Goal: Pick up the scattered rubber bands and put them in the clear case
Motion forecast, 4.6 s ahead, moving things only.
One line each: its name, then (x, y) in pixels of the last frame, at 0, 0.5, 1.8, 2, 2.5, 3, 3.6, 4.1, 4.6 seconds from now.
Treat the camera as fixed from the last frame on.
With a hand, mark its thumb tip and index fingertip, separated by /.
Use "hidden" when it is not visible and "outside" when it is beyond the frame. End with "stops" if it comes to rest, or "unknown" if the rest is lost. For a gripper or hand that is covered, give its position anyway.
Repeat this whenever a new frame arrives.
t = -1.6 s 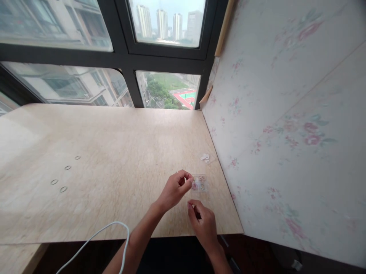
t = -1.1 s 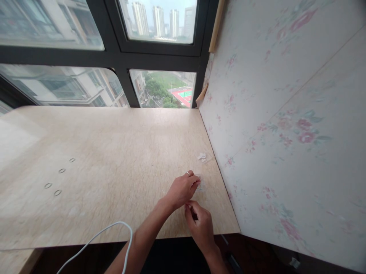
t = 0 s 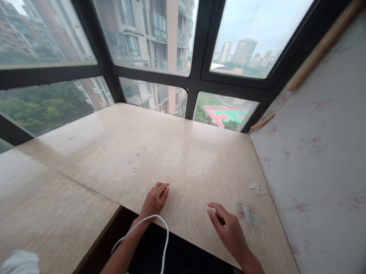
dark rubber band: (135, 170) (135, 170) (151, 170) (155, 167) (160, 167) (196, 182) (253, 214) (259, 217) hidden
left hand: (168, 189)/(171, 185) (161, 193)/(166, 193) (161, 191)/(165, 189) (160, 191)/(166, 189) (160, 191)/(165, 190) (163, 190)/(165, 189) (166, 189)/(166, 187) (168, 189)/(167, 187) (169, 189)/(168, 188)
right hand: (210, 211)/(206, 206) (139, 175)/(140, 169) (148, 173)/(150, 171) (154, 170)/(153, 170) (161, 168)/(164, 167) (200, 180)/(198, 183) (259, 216)/(255, 214) (263, 216)/(258, 216) (252, 229)/(245, 227)

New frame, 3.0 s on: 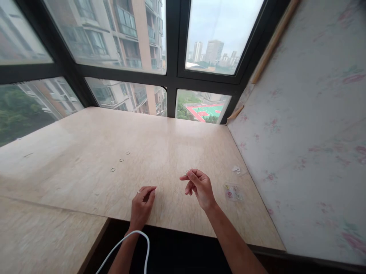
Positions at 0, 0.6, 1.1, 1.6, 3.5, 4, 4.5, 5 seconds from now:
dark rubber band: (186, 175) (238, 192) (243, 194) hidden hidden hidden hidden hidden
dark rubber band: (113, 170) (113, 170) (113, 170) (113, 170) (113, 175) (138, 164) (190, 161) (222, 177)
left hand: (154, 190)/(156, 189) (157, 189)/(157, 188) (159, 189)/(158, 188) (161, 189)/(159, 188) (111, 177)/(110, 178) (139, 162)/(137, 164) (191, 160)/(189, 160) (222, 175)/(220, 176)
right hand: (189, 172)/(187, 176) (243, 192)/(240, 192) (246, 192)/(242, 193) (238, 205)/(233, 206) unknown

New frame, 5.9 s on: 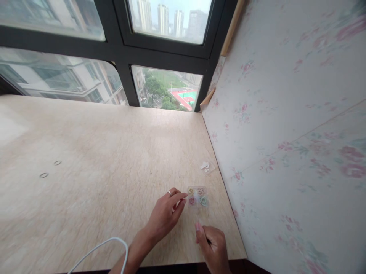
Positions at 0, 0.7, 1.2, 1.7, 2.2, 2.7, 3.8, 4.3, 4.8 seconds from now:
dark rubber band: (44, 175) (44, 175) (44, 175) (44, 175) (44, 178) (63, 177) (147, 197) (207, 203) (205, 203)
left hand: (186, 201)/(192, 196) outside/(167, 262) (120, 222)/(117, 221) (69, 211)/(75, 207) (61, 231)/(72, 216) (69, 230)/(80, 222) outside/(191, 267) outside outside
right hand: (198, 225)/(198, 247) (101, 233)/(115, 232) (66, 213)/(82, 208) (47, 194)/(54, 187) (37, 183)/(44, 179) (61, 178)/(66, 179) (144, 200)/(145, 200) (206, 206)/(207, 204) (206, 205)/(205, 203)

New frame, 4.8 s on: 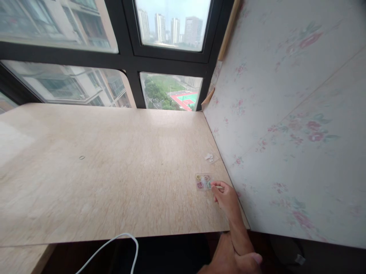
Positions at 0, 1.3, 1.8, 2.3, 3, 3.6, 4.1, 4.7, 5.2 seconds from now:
dark rubber band: (82, 158) (82, 158) (84, 158) (86, 157) (177, 165) (210, 180) hidden hidden hidden
clear lid with white label: (210, 158) (210, 158) (210, 158) (210, 158) (210, 158) (210, 158) (210, 158) (209, 157) (207, 166)
left hand: (259, 267)/(248, 241) (77, 159)/(82, 158) (82, 160)/(81, 162) (86, 154)/(85, 159) (176, 164)/(175, 161) (210, 181)/(214, 181) (181, 176)/(184, 176) (181, 179)/(185, 181) (183, 182)/(186, 178)

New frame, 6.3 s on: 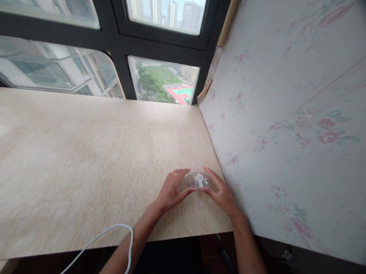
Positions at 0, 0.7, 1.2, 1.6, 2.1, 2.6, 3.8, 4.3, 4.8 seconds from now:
left hand: (194, 190)/(191, 171) (193, 191)/(192, 171) (193, 191)/(191, 172) (193, 191)/(193, 173) (191, 188)/(192, 172) (191, 191)/(189, 169) (107, 211)/(110, 216) (102, 216)/(107, 219) (99, 221)/(101, 225)
right hand: (203, 187)/(205, 168) (203, 189)/(203, 170) (204, 188)/(202, 173) (206, 187)/(200, 173) (204, 188)/(200, 174) (205, 191)/(205, 172) (142, 203)/(149, 217) stops

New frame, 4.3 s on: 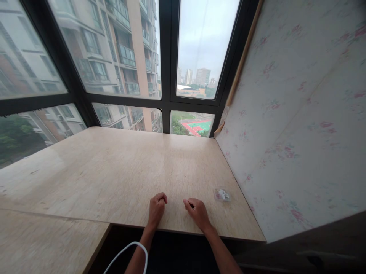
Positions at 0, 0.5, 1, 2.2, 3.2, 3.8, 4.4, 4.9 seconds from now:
clear plastic case: (222, 196) (222, 196) (222, 196) (224, 195) (194, 191) (193, 193) (188, 199) (158, 191)
clear lid with white label: (223, 194) (223, 194) (223, 194) (224, 193) (195, 189) (194, 190) (191, 190) (201, 185)
left hand: (163, 202)/(165, 204) (161, 204)/(163, 207) (162, 203)/(163, 205) (162, 204)/(166, 205) (192, 193)/(189, 181) (191, 195)/(188, 182) (184, 197)/(185, 184) (148, 188)/(158, 184)
right hand: (185, 200)/(188, 212) (185, 200)/(189, 212) (186, 198)/(189, 210) (220, 198)/(221, 181) (197, 200)/(195, 179) (196, 197)/(193, 192) (194, 195)/(190, 195) (200, 183)/(196, 181)

